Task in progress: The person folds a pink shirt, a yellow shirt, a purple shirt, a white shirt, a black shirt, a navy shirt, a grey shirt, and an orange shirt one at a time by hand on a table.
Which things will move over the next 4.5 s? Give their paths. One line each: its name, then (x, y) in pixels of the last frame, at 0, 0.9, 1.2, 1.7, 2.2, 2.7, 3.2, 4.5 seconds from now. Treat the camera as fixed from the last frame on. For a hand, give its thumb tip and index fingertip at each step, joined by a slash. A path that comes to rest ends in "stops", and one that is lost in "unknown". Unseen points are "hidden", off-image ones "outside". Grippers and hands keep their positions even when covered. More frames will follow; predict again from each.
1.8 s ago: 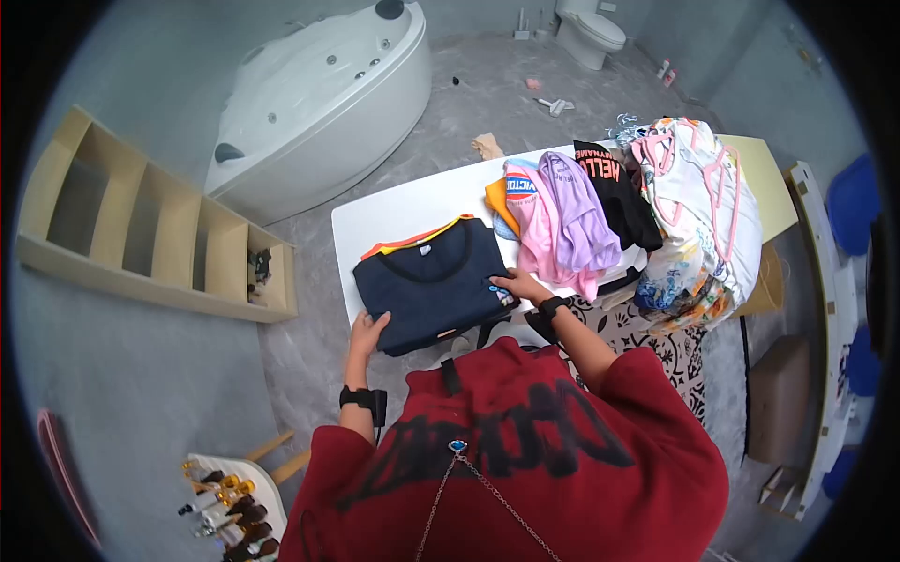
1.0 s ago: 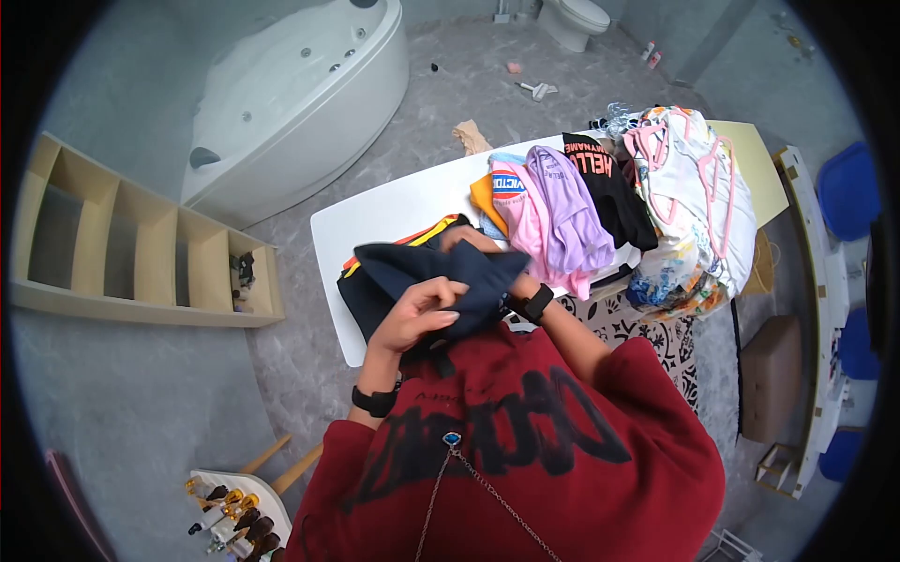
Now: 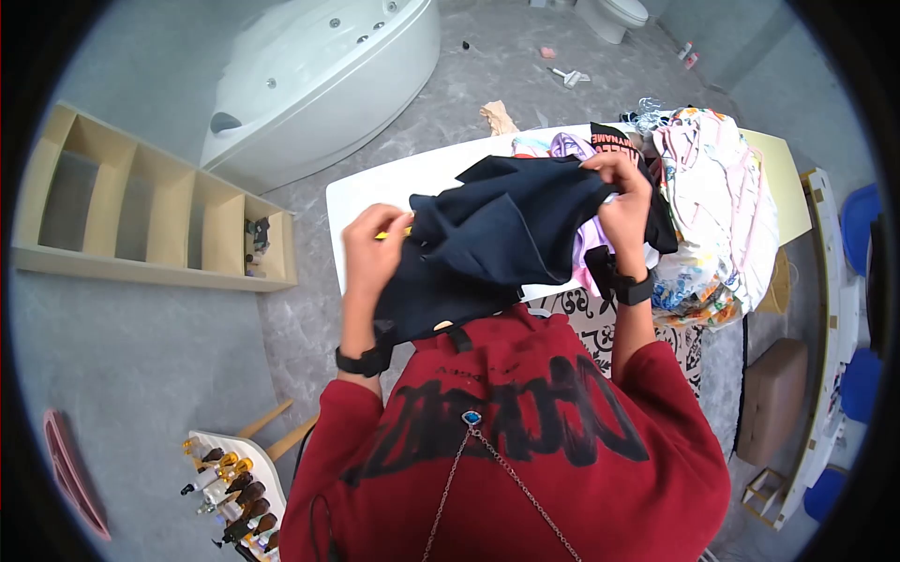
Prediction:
navy shirt with colorful logo: (503, 218) (504, 167) (515, 140) (566, 105) (534, 182) (507, 210) (606, 184) (614, 190)
dark navy-black shirt: (429, 302) (429, 302) (429, 302) (429, 302) (429, 302) (429, 302) (429, 302) (439, 262)
left hand: (407, 217)/(402, 218) (377, 158)/(389, 143) (443, 94)/(462, 68) (566, 266)/(565, 195) (493, 227)/(503, 191) (565, 177)/(553, 173) (481, 187)/(481, 174) (381, 290)/(372, 283)
right hand: (587, 181)/(588, 168) (651, 148)/(649, 127) (591, 133)/(595, 90) (619, 85)/(621, 56) (657, 201)/(663, 159) (500, 281)/(482, 221) (623, 204)/(646, 179) (520, 224)/(545, 208)

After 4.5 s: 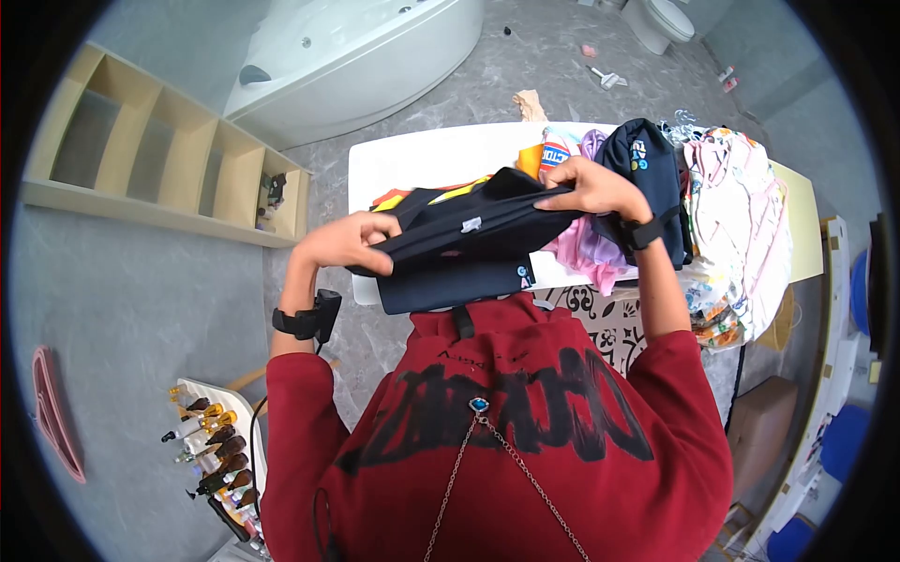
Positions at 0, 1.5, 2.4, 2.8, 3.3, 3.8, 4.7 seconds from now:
dark navy-black shirt: (464, 228) (603, 121) (564, 177) (563, 186) (554, 176) stops
navy shirt with colorful logo: (453, 285) (453, 285) (453, 285) (453, 285) (453, 285) (453, 258) (457, 131)
left hand: (395, 252)/(387, 245) (503, 248)/(507, 213) (528, 125)/(521, 87) (466, 242)/(462, 218) (407, 231)/(399, 206) (398, 224)/(387, 223) (170, 107)/(209, 37)
right hand: (545, 209)/(571, 196) (689, 53)/(683, 67) (558, 214)/(557, 187) (560, 220)/(569, 178) (532, 199)/(534, 173) (504, 232)/(517, 219) (657, 4)/outside

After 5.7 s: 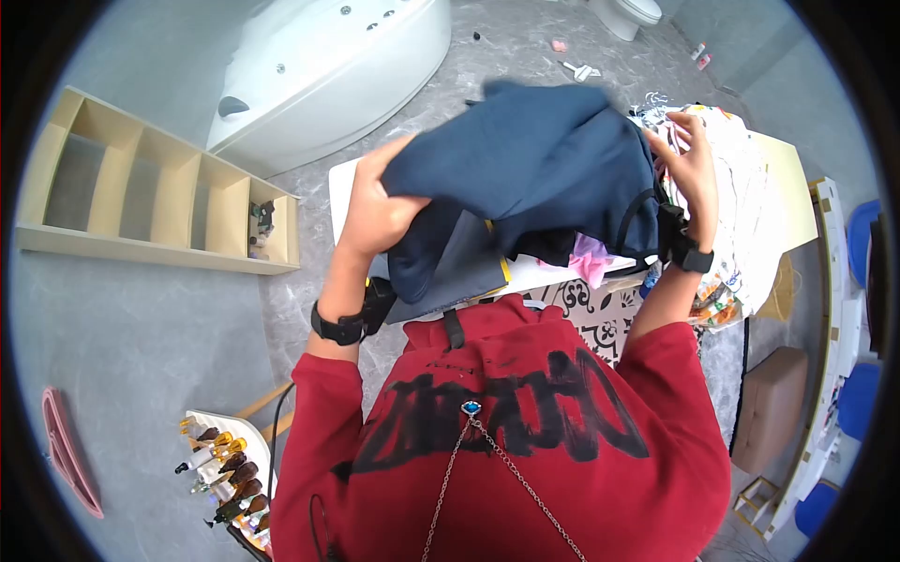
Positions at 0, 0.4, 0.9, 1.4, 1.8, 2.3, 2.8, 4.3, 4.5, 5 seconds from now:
navy shirt with colorful logo: (513, 162) (506, 192) (550, 179) (542, 185) (530, 193) stops
grey shirt: (464, 267) (464, 267) (464, 267) (464, 267) (464, 267) (425, 257) (399, 241) (344, 194) (379, 171) (470, 133)
left hand: (439, 190)/(443, 149) (516, 134)/(522, 103) (535, 138)/(517, 112) (530, 253)/(536, 225) (388, 245)/(384, 229) (385, 244)/(379, 243) (328, 274)/(320, 263) (256, 147)/(274, 99) (343, 144)/(335, 57) (480, 227)/(477, 214)
right hand: (648, 130)/(672, 111) (480, 240)/(470, 180) (573, 208)/(569, 190) (548, 210)/(552, 187) (533, 196)/(532, 174) (460, 243)/(447, 220) (534, 141)/(556, 138) (442, 124)/(441, 102) (404, 124)/(404, 93) outside

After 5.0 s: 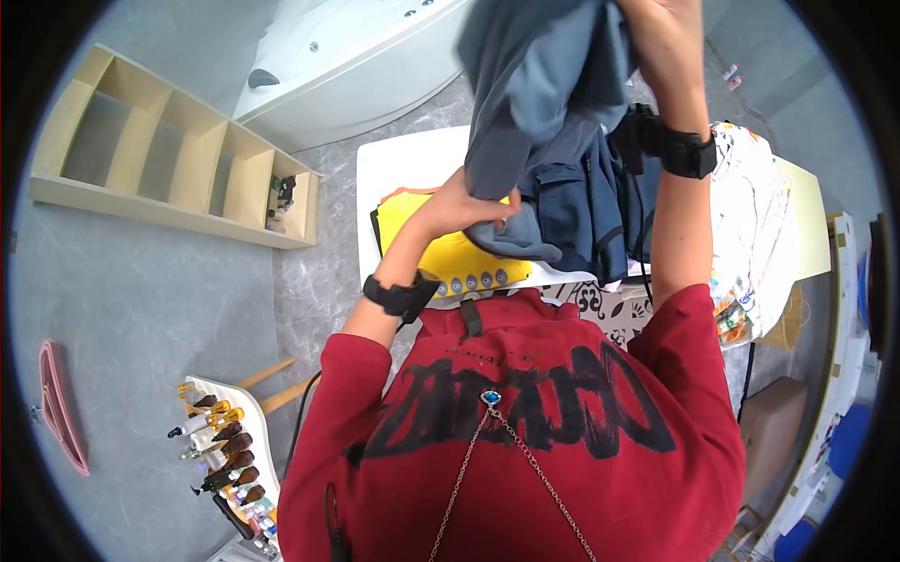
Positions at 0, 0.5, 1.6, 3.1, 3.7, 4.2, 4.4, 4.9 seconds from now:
grey shirt: (534, 105) (498, 170) (603, 177) (602, 212) stops
yellow shirt: (453, 253) (453, 253) (453, 253) (439, 182) (388, 117) (499, 97) (548, 122) (507, 151)
left hand: (514, 211)/(512, 199) (520, 167)/(519, 128) (459, 216)/(452, 193) (327, 191)/(320, 186) (241, 92)/(255, 73) (494, 188)/(483, 107) (561, 223)/(556, 170) (458, 162)/(461, 131)
right hand: outside (525, 209)/(508, 81) (582, 222)/(592, 196) (536, 144)/(556, 144) (552, 65)/(550, 54) outside outside (614, 177)/(619, 162)

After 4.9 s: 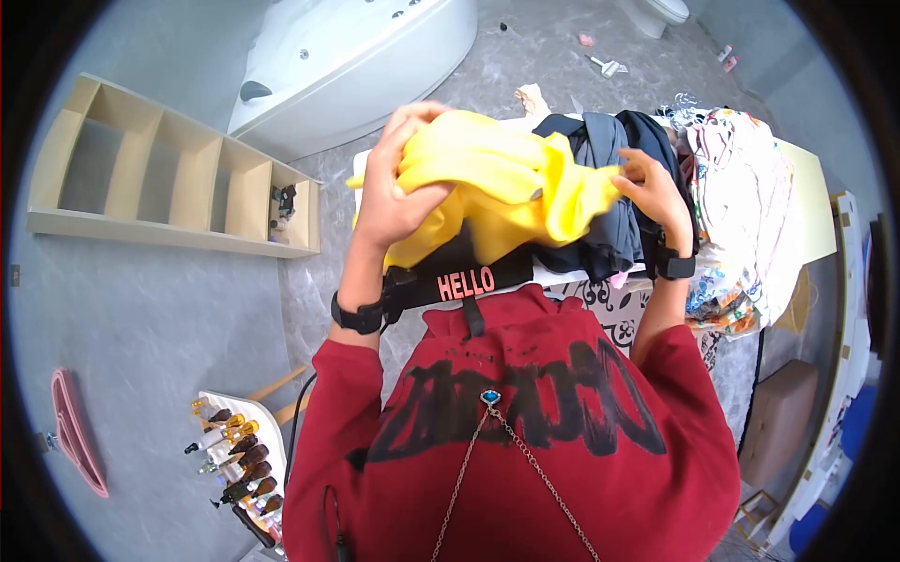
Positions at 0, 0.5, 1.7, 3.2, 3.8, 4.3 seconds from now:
yellow shirt: (492, 183) (510, 193) (628, 173) (595, 196) stops
black HELLO shirt: (461, 274) (461, 274) (461, 274) (355, 235) (368, 195) (466, 143)
left hand: (449, 179)/(449, 147) (509, 122)/(518, 94) (437, 231)/(425, 202) (269, 170)/(270, 161) (247, 121)/(251, 102) (477, 238)/(460, 158)
right hand: (613, 176)/(618, 159) (489, 220)/(493, 146) (592, 205)/(599, 168) (440, 163)/(451, 153) (442, 83)/(422, 23) (455, 30)/(436, 15)

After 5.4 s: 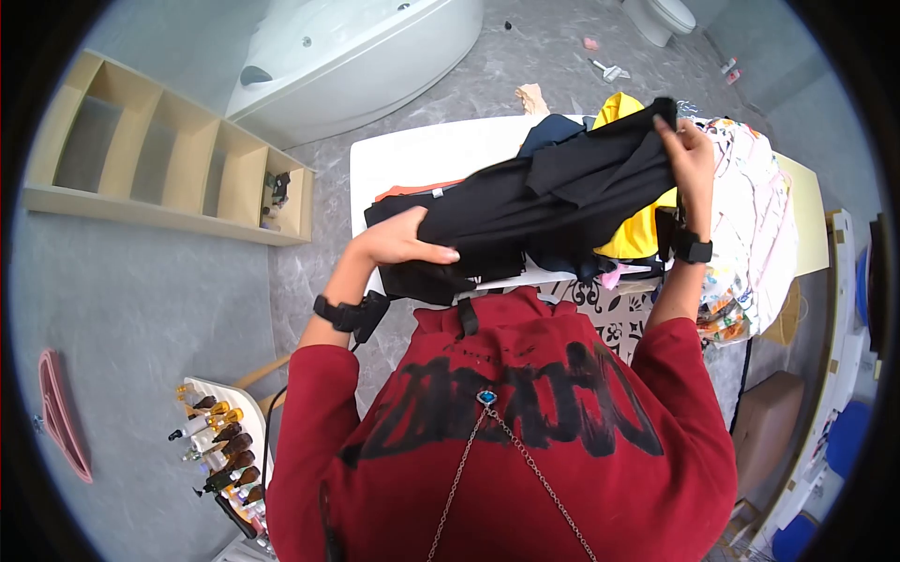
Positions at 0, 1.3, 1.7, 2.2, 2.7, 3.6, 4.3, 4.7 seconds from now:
black HELLO shirt: (541, 197) (639, 180) (637, 175) (630, 181) stops
black MIGHTY shirt: (450, 274) (450, 274) (450, 274) (450, 274) (433, 236) (417, 232) (414, 216) (408, 216)
left hand: (447, 256)/(445, 228) (527, 198)/(525, 165) (447, 241)/(440, 212) (380, 224)/(367, 198) (375, 206)/(380, 201) (349, 201)/(349, 205) (333, 204)/(332, 203) (317, 194)/(316, 191)
right hand: (659, 124)/(660, 127) (651, 218)/(686, 190) (609, 190)/(639, 165) (493, 240)/(490, 213) (480, 221)/(473, 176) (503, 209)/(498, 206) (524, 159)/(553, 155) (531, 173)/(538, 151)

